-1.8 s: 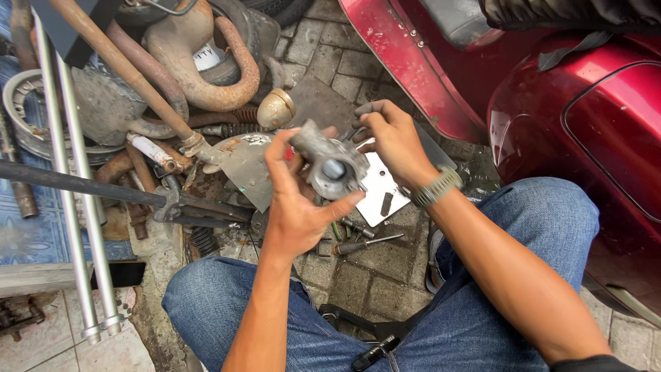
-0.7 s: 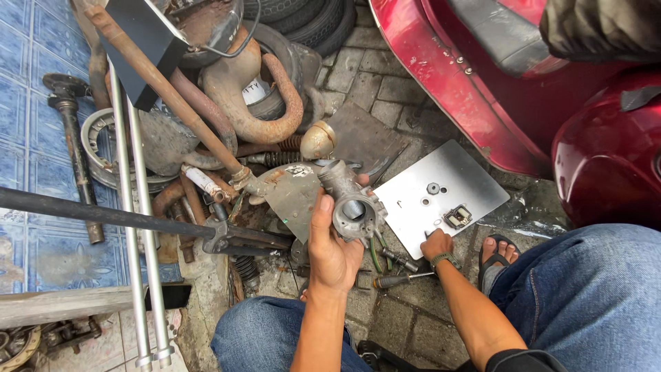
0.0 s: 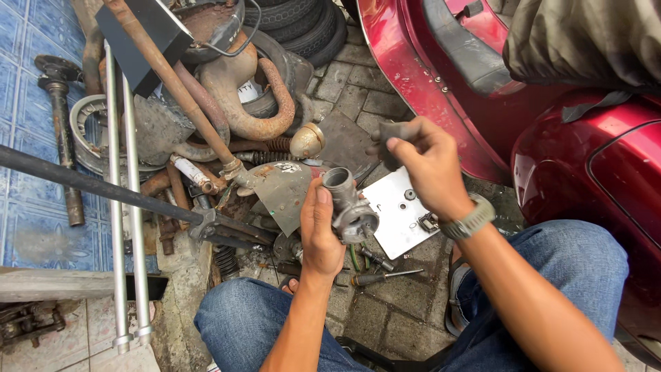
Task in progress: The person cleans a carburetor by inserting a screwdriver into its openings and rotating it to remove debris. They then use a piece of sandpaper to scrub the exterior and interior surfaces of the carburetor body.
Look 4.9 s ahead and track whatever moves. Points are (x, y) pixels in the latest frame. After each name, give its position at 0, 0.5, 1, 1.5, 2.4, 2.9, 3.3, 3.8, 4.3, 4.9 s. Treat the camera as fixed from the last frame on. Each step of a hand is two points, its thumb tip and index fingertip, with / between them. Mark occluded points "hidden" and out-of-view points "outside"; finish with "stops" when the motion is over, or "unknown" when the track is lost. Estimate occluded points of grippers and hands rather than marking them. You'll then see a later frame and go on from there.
grey metal carburetor body: (349, 207) (357, 215) (357, 212) (353, 211) (359, 203) stops
folded piece of dark sandpaper: (393, 142) (423, 189) (409, 239) (396, 235) (410, 219) (419, 223) (419, 222) (447, 214) (450, 209) (424, 215)
left hand: (321, 192)/(343, 181) (328, 205)/(351, 184) (334, 211)/(349, 188) (334, 213)/(339, 189) (347, 194)/(344, 183) (350, 194)/(345, 185) (351, 194)/(347, 185) (347, 196)/(347, 182) (343, 194)/(348, 180) (339, 190)/(345, 183)
right hand: (386, 140)/(383, 136) (426, 196)/(428, 188) (405, 246)/(400, 235) (395, 245)/(405, 235) (385, 224)/(388, 217) (389, 224)/(393, 222) (389, 223)/(400, 225) (419, 217)/(423, 213) (418, 216)/(419, 207) (413, 225)/(401, 215)

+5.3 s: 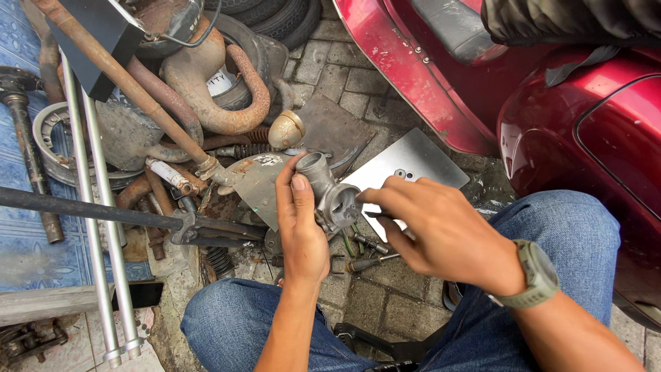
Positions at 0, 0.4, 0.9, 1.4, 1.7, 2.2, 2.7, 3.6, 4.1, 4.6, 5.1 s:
grey metal carburetor body: (329, 195) (327, 185) (348, 191) (334, 191) (328, 199) (323, 213) (320, 216) (314, 220) (330, 229) (333, 230) (339, 232)
folded piece of dark sandpaper: (380, 215) (379, 186) (391, 169) (386, 179) (385, 190) (359, 227) (363, 223) (351, 226) (353, 233) (352, 238) (358, 240)
left hand: (297, 181)/(304, 157) (299, 191)/(278, 164) (333, 190)/(343, 181) (323, 188)/(311, 190) (311, 192)/(302, 194) (289, 203)/(296, 207) (291, 211)/(293, 214) (287, 209)/(287, 214) (316, 209)/(315, 221) (314, 204)/(316, 222) (326, 205)/(322, 220)
right hand: (388, 223)/(364, 202) (378, 185)/(366, 185) (389, 173)/(387, 167) (379, 180)/(373, 175) (376, 192)/(375, 186) (371, 245)/(355, 224) (369, 247)/(356, 230) (353, 257)/(337, 231) (353, 245)/(346, 237) (362, 243)/(358, 249) (359, 245)/(360, 251)

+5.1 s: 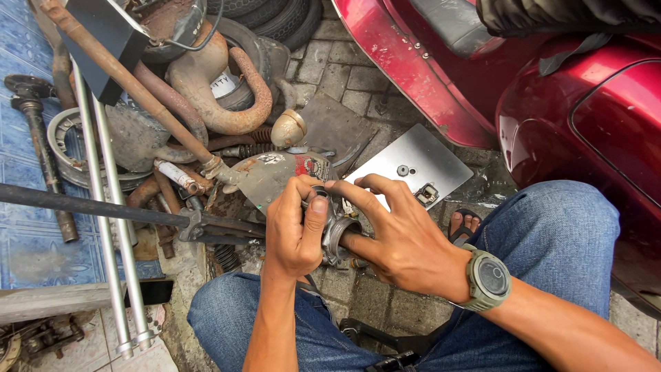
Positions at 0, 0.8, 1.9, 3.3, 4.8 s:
grey metal carburetor body: (332, 222) (332, 224) (333, 237) (322, 227) (332, 228)
folded piece of dark sandpaper: (351, 230) (352, 229) (427, 272) (363, 239) (355, 233)
left hand: (319, 196)/(316, 212) (317, 198)/(321, 200) (309, 219)/(310, 226) (301, 216)/(298, 221) (317, 210)/(309, 217)
right hand: (352, 235)/(353, 241) (368, 237)/(354, 240) (419, 288)/(397, 267) (367, 261)/(354, 242) (359, 254)/(353, 248)

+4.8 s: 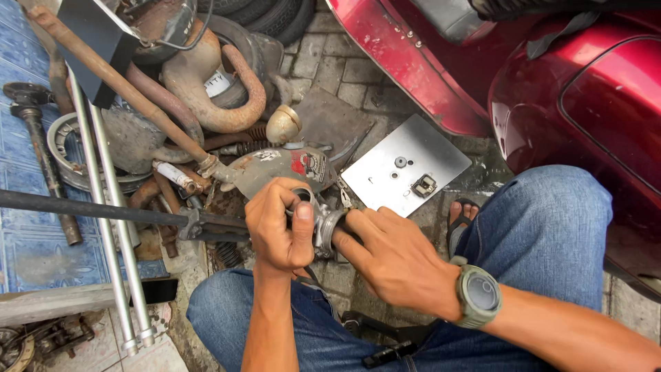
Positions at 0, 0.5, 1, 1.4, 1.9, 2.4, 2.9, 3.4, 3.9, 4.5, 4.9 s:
folded piece of dark sandpaper: (346, 227) (341, 225) (380, 238) (341, 234) (375, 250) (342, 227) (340, 229) (368, 219) (341, 233) (344, 232) (339, 229)
left hand: (304, 205)/(299, 213) (297, 197)/(297, 211) (284, 204)/(285, 214) (291, 206)/(291, 218) (296, 205)/(299, 215) (301, 202)/(302, 211) (309, 199)/(303, 218) (275, 199)/(285, 217) (296, 208)/(293, 219) (297, 206)/(297, 217) (304, 206)/(301, 216)
right hand: (350, 248)/(344, 242) (349, 248)/(337, 232) (380, 244)/(363, 232) (363, 271)/(334, 232) (379, 259)/(363, 248) (355, 248)/(340, 237) (346, 251)/(334, 246) (378, 211)/(351, 220) (359, 279)/(337, 240) (347, 259)/(337, 241) (348, 253)/(342, 244)

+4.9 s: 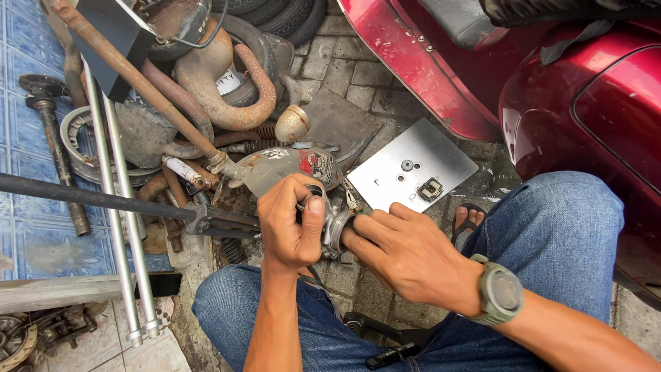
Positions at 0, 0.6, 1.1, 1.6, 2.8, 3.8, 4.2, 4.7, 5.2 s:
grey metal carburetor body: (328, 222) (325, 220) (328, 220) (326, 219) (330, 219) (330, 238) (323, 245) stops
folded piece of dark sandpaper: (349, 224) (346, 222) (347, 223) (347, 221) (364, 236) (401, 266) (380, 282) stops
left hand: (316, 199)/(312, 209) (311, 195)/(307, 208) (314, 197)/(309, 207) (310, 195)/(305, 208) (309, 196)/(309, 210) (297, 229)/(302, 234) (275, 242)/(287, 241) (279, 249)/(292, 243) (284, 250)/(293, 244)
right hand: (357, 248)/(351, 239) (349, 247)/(345, 237) (349, 245)/(350, 241) (355, 246)/(348, 236) (377, 275)/(344, 238) (399, 273)/(389, 267) (391, 293)/(377, 279) (387, 294)/(372, 278) (392, 294)/(371, 280)

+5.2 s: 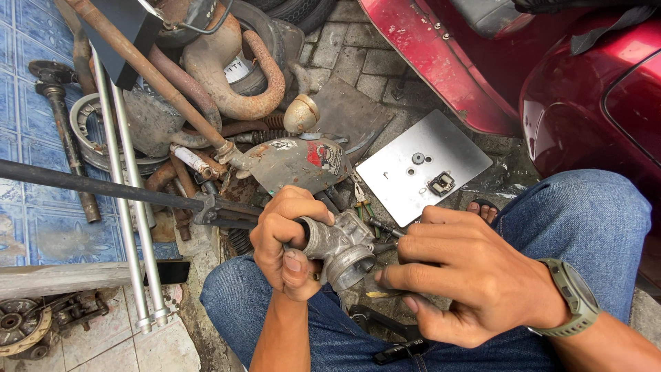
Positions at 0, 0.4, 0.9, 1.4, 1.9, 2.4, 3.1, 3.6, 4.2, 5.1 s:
grey metal carburetor body: (339, 247) (333, 240) (323, 232) (324, 233) (329, 231) (340, 228) (329, 232) (327, 230) (337, 225) (364, 219)
folded piece of dark sandpaper: (390, 285) (404, 251) (378, 239) (374, 246) (361, 240) (365, 234) (399, 229) (382, 242) (407, 218) (392, 202)
left hand: (294, 253)/(302, 244) (292, 250)/(298, 240) (300, 260)/(295, 246) (305, 269)/(296, 250) (312, 261)/(303, 247) (324, 247)/(311, 238) (302, 265)/(296, 247) (299, 250)/(297, 239) (288, 201)/(301, 212) (332, 178)/(346, 197)
right hand: (406, 301)/(384, 284) (415, 257)/(390, 246) (374, 274)/(366, 246) (366, 267)/(363, 248) (362, 265)/(362, 245) (367, 252)/(365, 250) (393, 231)/(386, 226) (375, 247)/(377, 236) (397, 227)/(402, 218) (399, 213)/(397, 202)

